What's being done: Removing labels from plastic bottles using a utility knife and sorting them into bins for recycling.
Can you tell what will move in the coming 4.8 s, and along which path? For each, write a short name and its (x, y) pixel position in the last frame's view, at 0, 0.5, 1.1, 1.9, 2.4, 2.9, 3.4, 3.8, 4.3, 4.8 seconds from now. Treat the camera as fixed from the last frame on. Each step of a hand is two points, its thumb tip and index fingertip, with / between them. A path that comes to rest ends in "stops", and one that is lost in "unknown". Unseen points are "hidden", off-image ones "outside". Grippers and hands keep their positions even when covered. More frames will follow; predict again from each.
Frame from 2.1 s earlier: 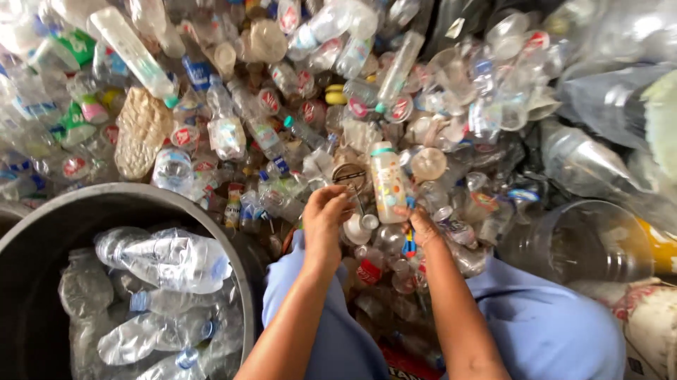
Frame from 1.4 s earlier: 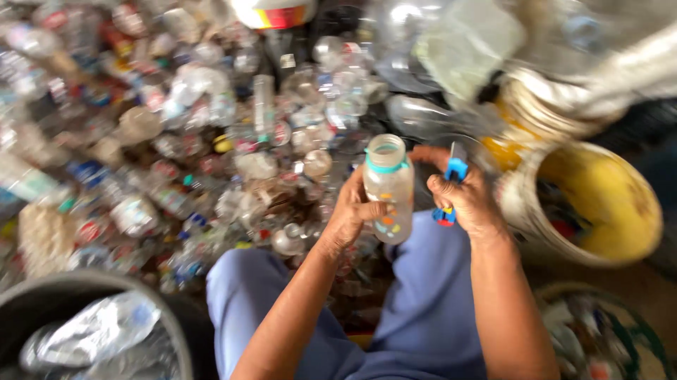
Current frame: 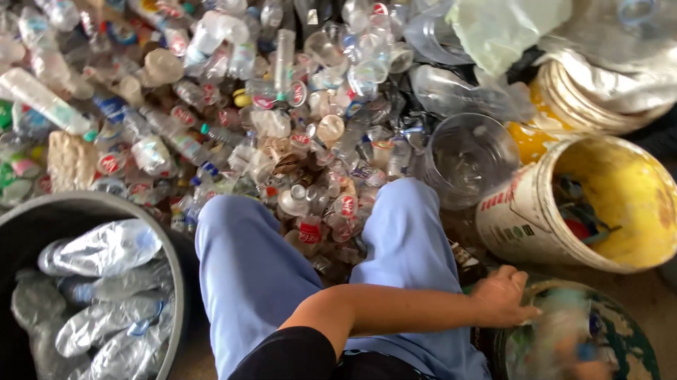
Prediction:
blue utility knife: (598, 325) (605, 316) (89, 324) (205, 211) (211, 157) (301, 181) (356, 207) (301, 187) (319, 212) (333, 198)
patterned baby bottle with teal ring: (566, 296) (579, 290) (2, 363) (132, 305) stops
clear bottle with green neck ring: (233, 211) (233, 211) (233, 211) (234, 210) (243, 183) (300, 153) (297, 184) (301, 190) (313, 200) (318, 207)
yellow bottle label: hidden hidden hidden hidden (218, 199) (267, 151) (273, 171) (277, 181) (287, 183) (294, 185)
left hand: (535, 312)/(519, 284) (538, 295)/(530, 288) (46, 367)/(10, 371) (127, 345)/(85, 346) (112, 342)/(69, 339) (271, 201)/(207, 159) (265, 180)/(261, 150) (272, 191)/(261, 159) (266, 186)/(279, 168) (258, 175)/(289, 180)

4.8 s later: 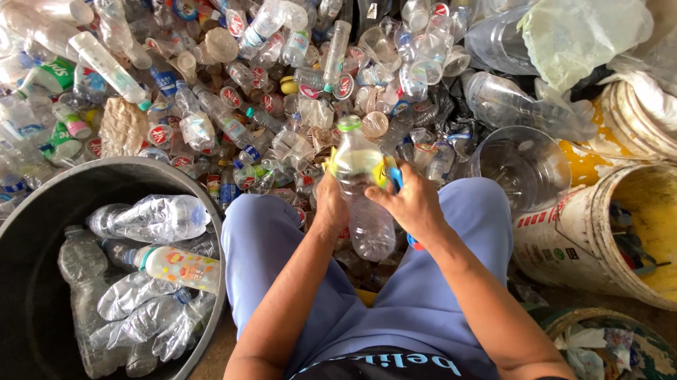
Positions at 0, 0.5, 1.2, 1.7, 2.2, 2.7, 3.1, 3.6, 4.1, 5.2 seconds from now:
blue utility knife: (398, 182) (452, 172) outside outside (424, 223) (177, 286) (188, 260) (124, 269) (382, 151) hidden
clear bottle with green neck ring: (363, 190) (391, 201) (605, 335) (600, 257) (345, 181) (129, 296) (189, 283) (160, 317) (73, 331) (73, 331)
yellow bottle label: (360, 165) (438, 151) outside (619, 343) hidden hidden hidden hidden hidden hidden
left hand: (331, 150)/(354, 160) (374, 163)/(363, 158) outside/(669, 305) (629, 238)/(627, 224) (248, 174)/(279, 146) (12, 371)/outside (130, 334)/(102, 322) (144, 339)/(145, 319) (170, 255)/(147, 238) (260, 108)/(260, 106)
right hand: (370, 184)/(389, 178) (444, 142)/(446, 143) outside (654, 331)/(664, 316) (392, 226)/(399, 176) (113, 277)/(127, 258) (129, 269)/(130, 258) (141, 291)/(130, 272) (360, 161)/(378, 161) (309, 177)/(305, 173)

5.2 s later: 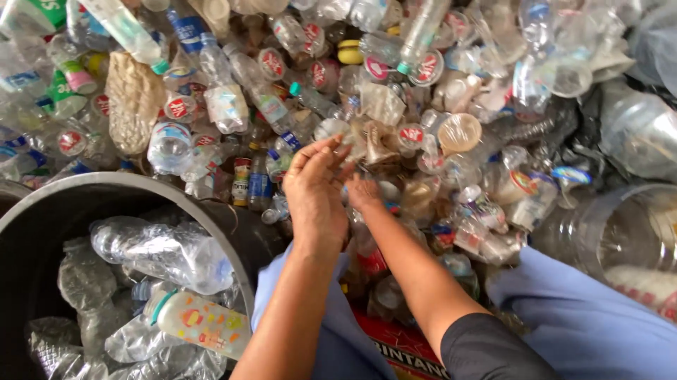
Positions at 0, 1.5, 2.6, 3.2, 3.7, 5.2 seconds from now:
blue utility knife: hidden hidden hidden (416, 244) (498, 266) outside
dirty brown ribbed bottle: hidden hidden hidden (390, 236) (457, 252) outside
left hand: (328, 150)/(328, 145) (359, 160)/(362, 155) (371, 162)/(374, 158) (356, 170)/(357, 164) (431, 238)/(403, 184) outside/(365, 343)
right hand: (354, 192)/(350, 184) (404, 220)/(413, 219) (429, 259)/(429, 258) (385, 220)/(406, 204) (481, 224)/(496, 196) outside/(508, 362)

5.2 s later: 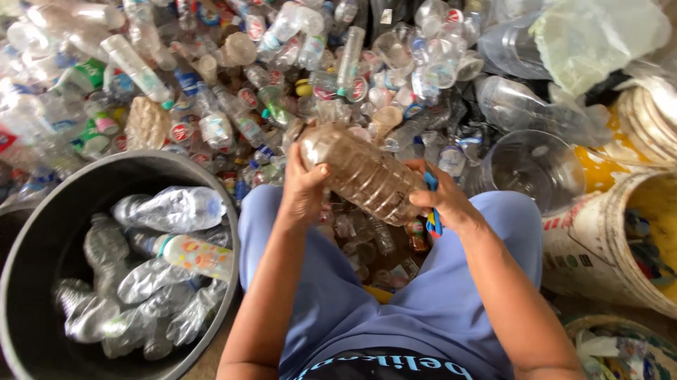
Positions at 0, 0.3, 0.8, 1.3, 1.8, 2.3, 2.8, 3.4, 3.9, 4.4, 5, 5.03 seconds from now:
blue utility knife: (432, 201) (307, 204) (299, 227) (290, 223) (239, 248) (195, 270) (232, 180) (309, 130) (325, 134) (354, 169) (362, 183) (368, 184)
dirty brown ribbed bottle: (360, 174) (224, 192) (233, 217) (227, 218) (157, 246) (57, 286) (92, 304) stops
small clear bottle: hidden hidden hidden hidden hidden hidden hidden (302, 131) (307, 115) (299, 141) (331, 141) (338, 142)
red bottle label: hidden hidden hidden hidden hidden hidden hidden hidden (308, 122) (304, 152) (338, 154) (341, 153)
left hand: (333, 166)/(312, 129) (194, 200)/(166, 186) (200, 228)/(207, 228) (207, 240)/(196, 234) (145, 280)/(113, 269) (50, 304)/(18, 265) (123, 244)/(23, 223) (292, 137)/(271, 115) (288, 133)/(277, 122) (276, 107)/(285, 107) (313, 98)/(318, 108) (315, 99)/(321, 110)
right hand: (404, 197)/(399, 161) (272, 191)/(274, 155) (245, 188)/(258, 185) (232, 187)/(241, 189) (175, 196)/(185, 220) (132, 227)/(149, 254) (215, 184)/(214, 154) (305, 131)/(312, 125) (309, 129)/(309, 110) (323, 165)/(327, 146) (357, 182)/(373, 155) (361, 185)/(377, 159)

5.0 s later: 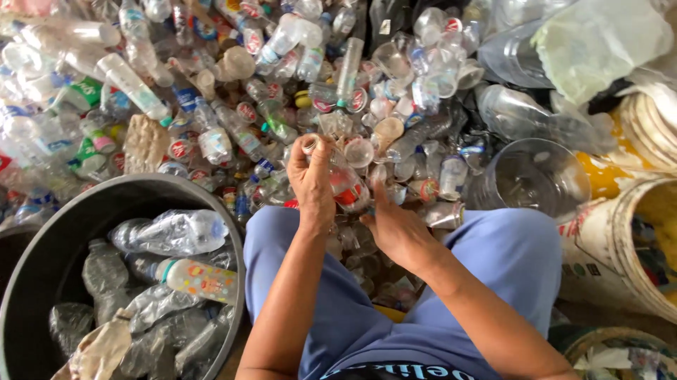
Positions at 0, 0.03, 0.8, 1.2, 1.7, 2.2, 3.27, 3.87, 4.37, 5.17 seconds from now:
blue utility knife: (370, 213) (376, 215) outside outside (436, 233) (217, 307) (346, 161) (444, 80) (438, 106) (434, 114)
small clear bottle: (341, 179) (347, 179) (658, 300) (631, 270) (388, 209) (164, 322) hidden hidden hidden hidden
red bottle label: (348, 193) (351, 191) (642, 302) hidden hidden hidden hidden hidden hidden hidden
crumpled clear bottle with blue neck: hidden hidden hidden hidden hidden hidden hidden (432, 90) (431, 92) (406, 113)
left hand: (321, 138)/(326, 147) (323, 139)/(329, 148) outside (654, 209)/(642, 219) (345, 179)/(351, 179) (149, 325)/(130, 327) (319, 193)/(307, 174) unknown
right hand: (365, 214)/(379, 184) (370, 217)/(384, 188) outside outside (400, 237)/(415, 198) (153, 318)/(167, 319) (333, 160)/(334, 163) (438, 86)/(445, 86) (431, 102)/(434, 112) (415, 119)/(416, 110)

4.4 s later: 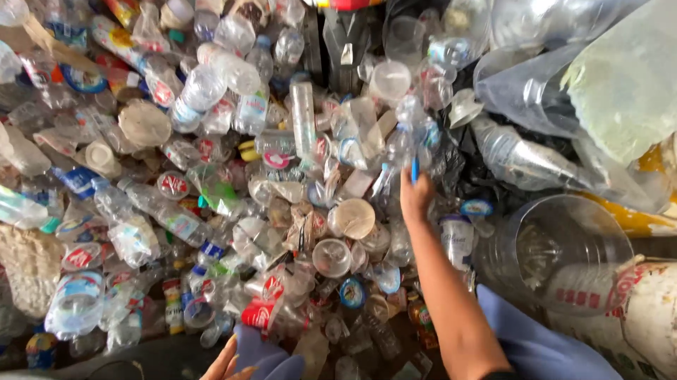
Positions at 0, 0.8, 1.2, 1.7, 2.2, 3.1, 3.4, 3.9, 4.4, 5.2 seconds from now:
blue utility knife: (415, 172) (411, 223) (375, 354) outside outside outside outside outside outside outside
crumpled clear bottle with blue neck: (404, 153) (370, 220) outside outside outside outside outside outside outside outside
light blue and red bottle label: hidden (373, 248) outside outside outside outside outside outside outside hidden
left hand: (249, 373)/(241, 336) (273, 296)/(271, 278) (244, 366)/(256, 321) outside outside outside outside outside outside outside
right hand: (406, 167)/(410, 179) (383, 233)/(384, 213) outside/(355, 352) outside outside outside outside outside outside outside

